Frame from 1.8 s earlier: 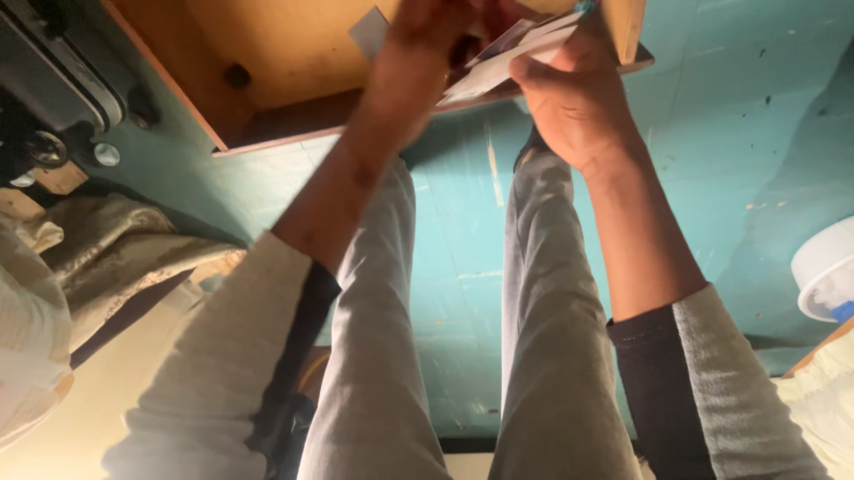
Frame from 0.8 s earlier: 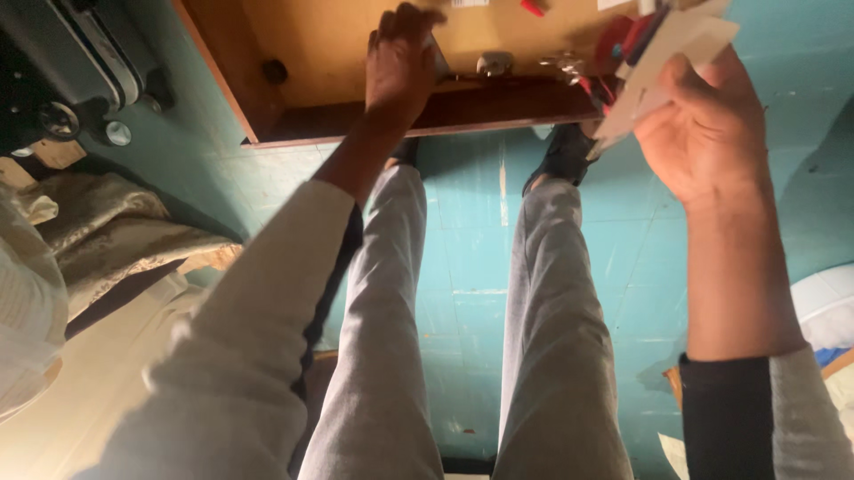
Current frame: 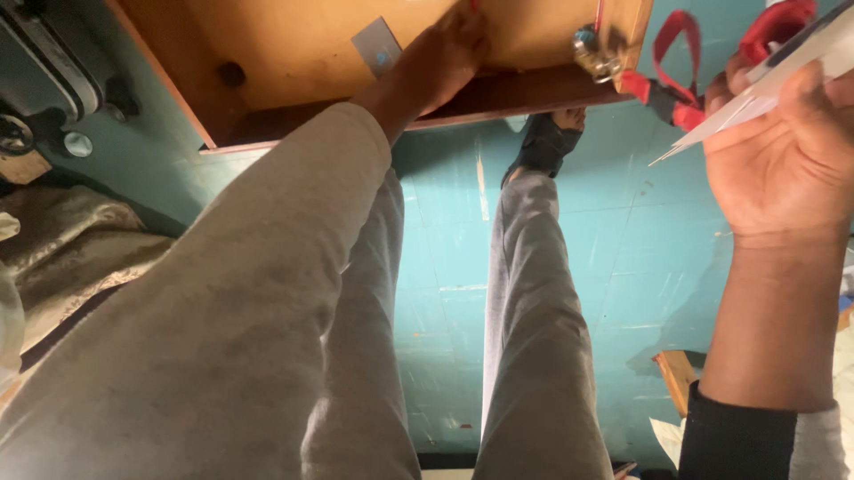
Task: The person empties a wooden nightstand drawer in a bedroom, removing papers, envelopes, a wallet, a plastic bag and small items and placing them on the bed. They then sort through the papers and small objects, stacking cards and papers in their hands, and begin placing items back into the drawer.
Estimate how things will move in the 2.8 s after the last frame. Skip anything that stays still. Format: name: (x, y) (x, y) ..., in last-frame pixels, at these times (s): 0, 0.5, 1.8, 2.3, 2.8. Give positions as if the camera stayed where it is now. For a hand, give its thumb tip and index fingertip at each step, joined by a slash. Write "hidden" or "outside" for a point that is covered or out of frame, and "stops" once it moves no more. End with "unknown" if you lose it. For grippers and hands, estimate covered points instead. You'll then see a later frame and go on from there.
bunch of white papers with red key lanyard: (767, 77) (812, 132) outside hidden hidden
red pen: (474, 7) (489, 10) outside hidden hidden
left hand: (469, 57)/(482, 42) (446, 38)/(450, 19) outside unknown
right hand: (771, 95)/(783, 63) (828, 141)/(832, 114) outside outside outside

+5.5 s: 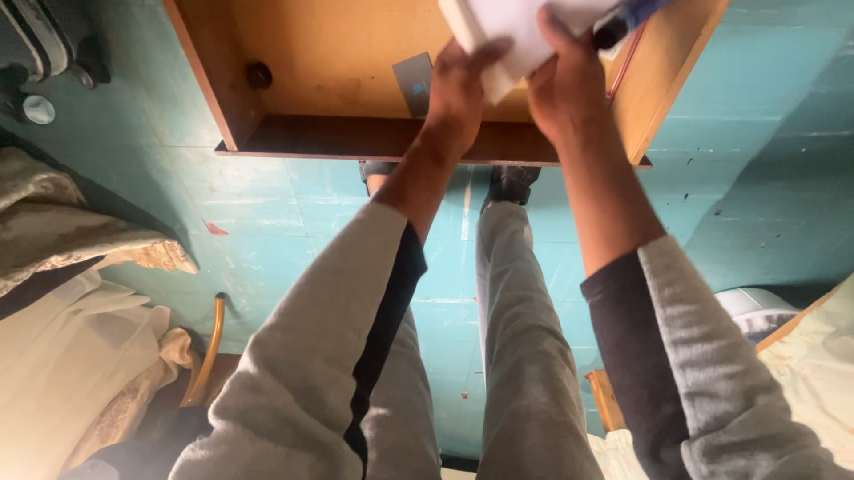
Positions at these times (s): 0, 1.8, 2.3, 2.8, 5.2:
stack of cream and white envelopes: (520, 29) (604, 99) (575, 115) (577, 126) (605, 182)
blue glue stick: (630, 16) hidden hidden hidden (610, 88)
right hand: outside (604, 116)/(608, 76) (589, 123)/(608, 85) (591, 123)/(610, 91) (620, 186)/(634, 159)

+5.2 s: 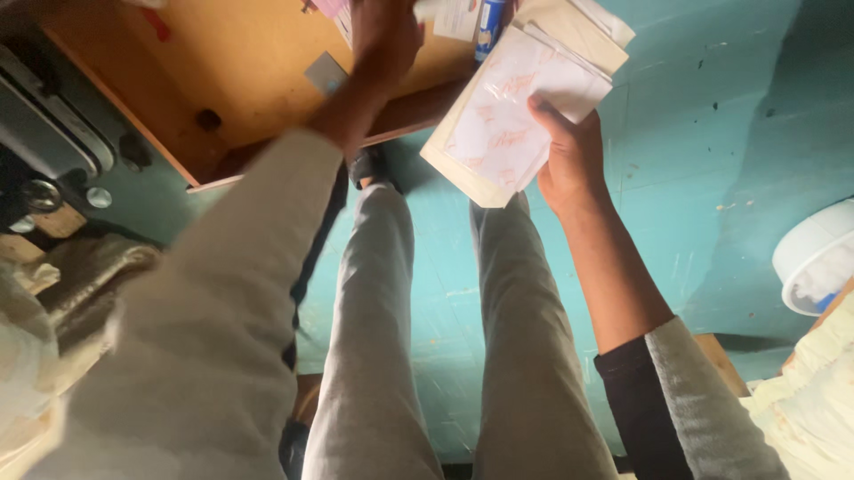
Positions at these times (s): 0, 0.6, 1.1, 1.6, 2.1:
stack of cream and white envelopes: (523, 104) (560, 141) (562, 332) (671, 306) outside
small white card: hidden (446, 148) (513, 193) hidden hidden
right hand: (533, 102)/(550, 70) (573, 159)/(580, 124) (616, 366)/(611, 263) (700, 329)/(686, 293) outside

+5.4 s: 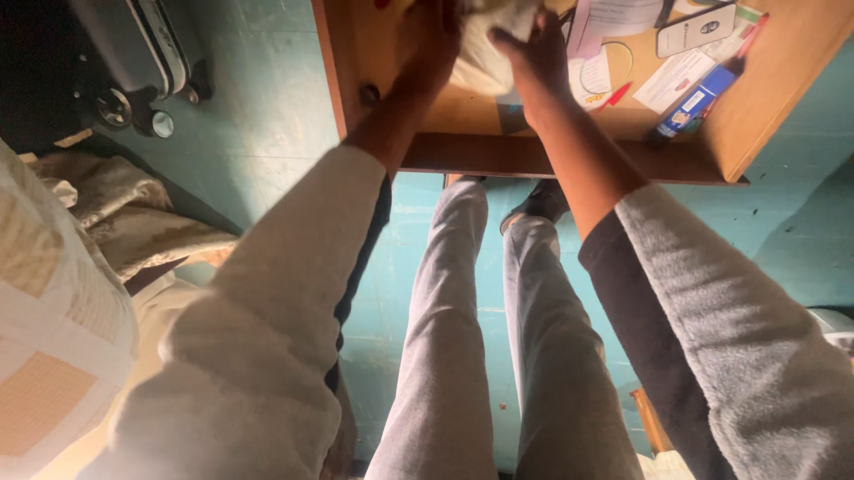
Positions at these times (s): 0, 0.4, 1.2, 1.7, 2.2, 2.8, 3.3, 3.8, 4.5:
knotted yellow plastic bag: (491, 43) (523, 82) (588, 123) (594, 118) (590, 126) (583, 127) (585, 133) (604, 134) (638, 132)
left hand: (451, 5)/outside (445, 69)/(456, 63) outside/(373, 7) outside/(364, 6) (414, 59)/(395, 82) (449, 74)/(424, 86) (428, 67)/(414, 66) (443, 74)/(424, 63) (443, 75)/(440, 81)
right hand: (474, 12)/outside (525, 90)/(537, 58) (603, 148)/(616, 114) (611, 142)/(619, 111) (609, 148)/(616, 117) (600, 152)/(610, 118) (603, 156)/(612, 123) (624, 153)/(629, 123) (650, 161)/(656, 127)

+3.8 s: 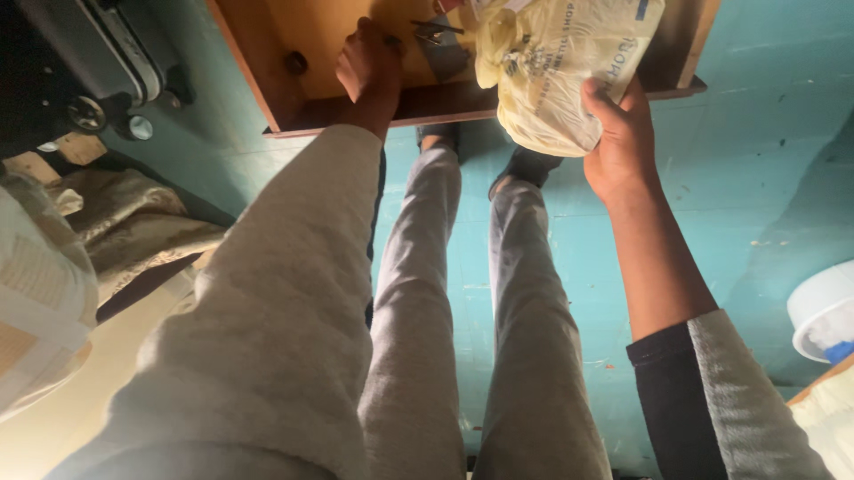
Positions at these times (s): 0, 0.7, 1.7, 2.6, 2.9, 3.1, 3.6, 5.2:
knotted yellow plastic bag: (567, 69) (604, 60) (625, 109) (634, 108) (627, 108) (654, 111) outside outside
metal nail clipper: (435, 29) (435, 29) (435, 29) outside outside hidden hidden hidden
left hand: (399, 38)/(377, 29) (397, 38)/(398, 46) (414, 14)/(402, 14) (457, 3)/outside outside (557, 1)/(554, 17) outside outside
right hand: (589, 87)/(597, 54) (620, 91)/(629, 53) (640, 137)/(645, 105) (649, 133)/(656, 102) (642, 137)/(651, 105) (662, 145)/(680, 107) outside outside

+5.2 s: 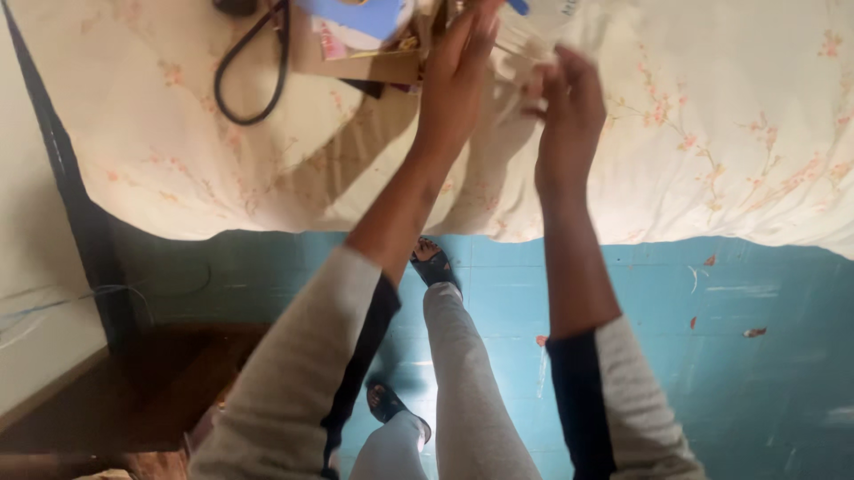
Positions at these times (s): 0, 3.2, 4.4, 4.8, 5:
blue glue stick: hidden hidden (297, 444) (285, 448) (274, 457)
bunch of pink and white paper slips: hidden hidden (266, 477) (252, 479) outside

